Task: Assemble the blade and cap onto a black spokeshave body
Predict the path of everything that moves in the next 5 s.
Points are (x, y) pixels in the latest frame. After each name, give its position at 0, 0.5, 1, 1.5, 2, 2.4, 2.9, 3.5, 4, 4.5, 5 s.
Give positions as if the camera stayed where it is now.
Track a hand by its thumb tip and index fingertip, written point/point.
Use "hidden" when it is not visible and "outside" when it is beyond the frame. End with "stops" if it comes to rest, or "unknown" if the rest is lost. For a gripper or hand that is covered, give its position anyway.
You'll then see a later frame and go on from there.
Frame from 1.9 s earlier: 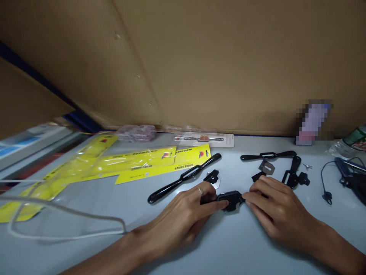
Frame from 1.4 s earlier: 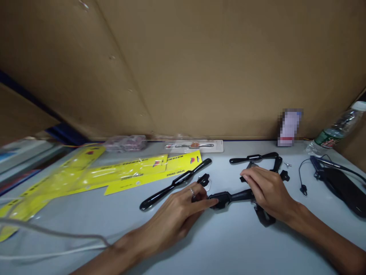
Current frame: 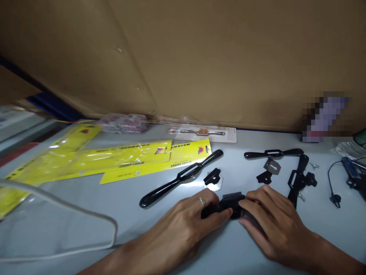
black spokeshave body: (232, 202) (231, 201) (232, 201) (230, 201) (235, 208) stops
black spokeshave cap: (234, 209) (234, 208) (234, 208) (234, 209) (238, 216) stops
left hand: (202, 219)/(233, 215) (206, 217)/(233, 215) (200, 218)/(235, 212) (198, 222)/(235, 215) (204, 221)/(236, 220) (217, 221)/(238, 220) (217, 220)/(233, 220) (223, 217)/(225, 224) (222, 220)/(227, 225) (224, 219)/(224, 225) (218, 221)/(235, 219)
right hand: (244, 215)/(238, 205) (240, 215)/(238, 194) (245, 214)/(237, 192) (237, 215)/(234, 184) (236, 196)/(235, 202) (240, 196)/(238, 206) (238, 196)/(234, 202) (238, 198)/(234, 204) stops

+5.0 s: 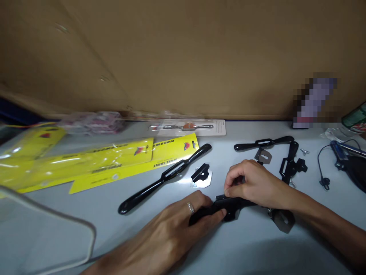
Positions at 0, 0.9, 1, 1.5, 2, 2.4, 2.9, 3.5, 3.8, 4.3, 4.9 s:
silver thumb screw: (270, 212) (270, 212) (270, 212) (252, 209) (233, 205) (240, 191) (247, 178) hidden hidden hidden hidden
left hand: (208, 218)/(226, 213) (193, 214)/(229, 212) (198, 213)/(226, 211) (204, 211)/(232, 209) (200, 214)/(230, 211) (198, 214)/(230, 209) (188, 220)/(228, 210) (207, 220)/(229, 212) (210, 221)/(228, 214) (203, 225)/(228, 211) (205, 225)/(228, 211)
right hand: (231, 192)/(225, 200) (349, 139)/outside (347, 156)/(362, 182) (280, 216)/(266, 220) (241, 203)/(227, 204) (257, 188)/(243, 192) (254, 189)/(243, 186) (243, 210)/(218, 191) (243, 208)/(223, 196) (244, 207)/(224, 198) (245, 206)/(226, 206)

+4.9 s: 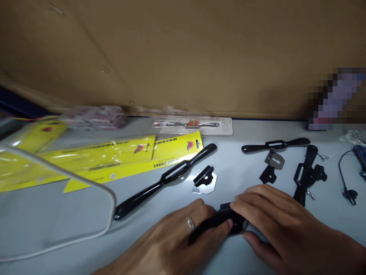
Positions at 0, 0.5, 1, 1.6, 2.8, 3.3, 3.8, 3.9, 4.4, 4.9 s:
black spokeshave cap: (236, 222) (236, 221) (235, 221) (235, 220) (234, 218) (234, 217) (234, 220) (235, 220) (236, 219) (238, 232)
left hand: (209, 244)/(235, 225) (211, 235)/(233, 230) (212, 231)/(234, 230) (212, 232)/(235, 228) unknown
right hand: (256, 221)/(233, 219) (252, 228)/(229, 209) (254, 227)/(230, 206) (253, 218)/(233, 213) (254, 224)/(232, 213) (251, 221)/(232, 210) (246, 221)/(232, 208) (243, 222)/(233, 209) (251, 221)/(236, 219) (254, 238)/(249, 256)

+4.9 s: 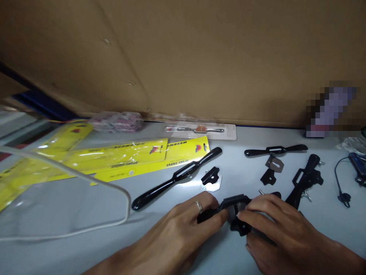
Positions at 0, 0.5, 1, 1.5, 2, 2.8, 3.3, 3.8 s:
black spokeshave cap: (240, 225) (243, 233) (247, 235) (247, 238) (247, 244) (249, 251) (237, 211) (237, 212)
left hand: (192, 224)/(229, 220) (199, 221)/(232, 218) (197, 219)/(233, 216) (209, 217)/(234, 218) (194, 223)/(232, 219) (197, 218)/(235, 210) (203, 217)/(228, 213) (196, 222)/(235, 216)
right hand: (255, 230)/(250, 247) (260, 244)/(250, 260) (259, 226)/(252, 226) (249, 238)/(251, 231) (256, 240)/(254, 246) (259, 240)/(256, 251) (247, 197)/(246, 210) (245, 199)/(244, 212)

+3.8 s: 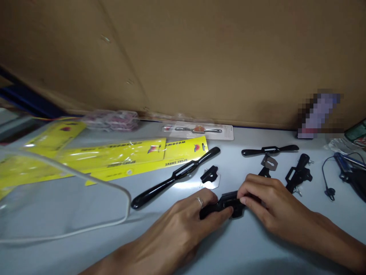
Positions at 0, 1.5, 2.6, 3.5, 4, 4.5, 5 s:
silver thumb screw: (298, 191) (298, 191) (298, 191) (296, 201) (295, 210) (238, 210) hidden
left hand: (197, 218)/(233, 211) (201, 216)/(233, 213) (208, 213)/(232, 212) (204, 210)/(236, 213) (208, 212)/(235, 213) stops
right hand: (242, 196)/(241, 207) (246, 209)/(241, 201) (306, 196)/(304, 196) (315, 204)/(302, 204) (292, 208)/(292, 212) (243, 208)/(240, 217) (240, 203)/(237, 212)

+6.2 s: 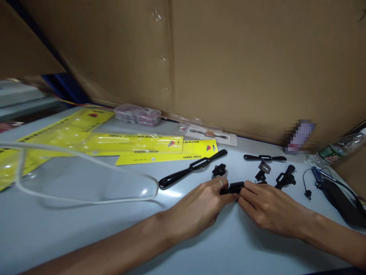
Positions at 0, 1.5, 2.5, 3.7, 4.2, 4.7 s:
left hand: (215, 199)/(231, 205) (216, 200)/(235, 205) (221, 198)/(235, 205) (220, 192)/(232, 182) (218, 194)/(229, 199) (221, 193)/(227, 192)
right hand: (244, 199)/(243, 206) (245, 197)/(242, 201) (245, 196)/(245, 201) (248, 191)/(246, 196) (247, 193)/(242, 193) (246, 199)/(239, 191)

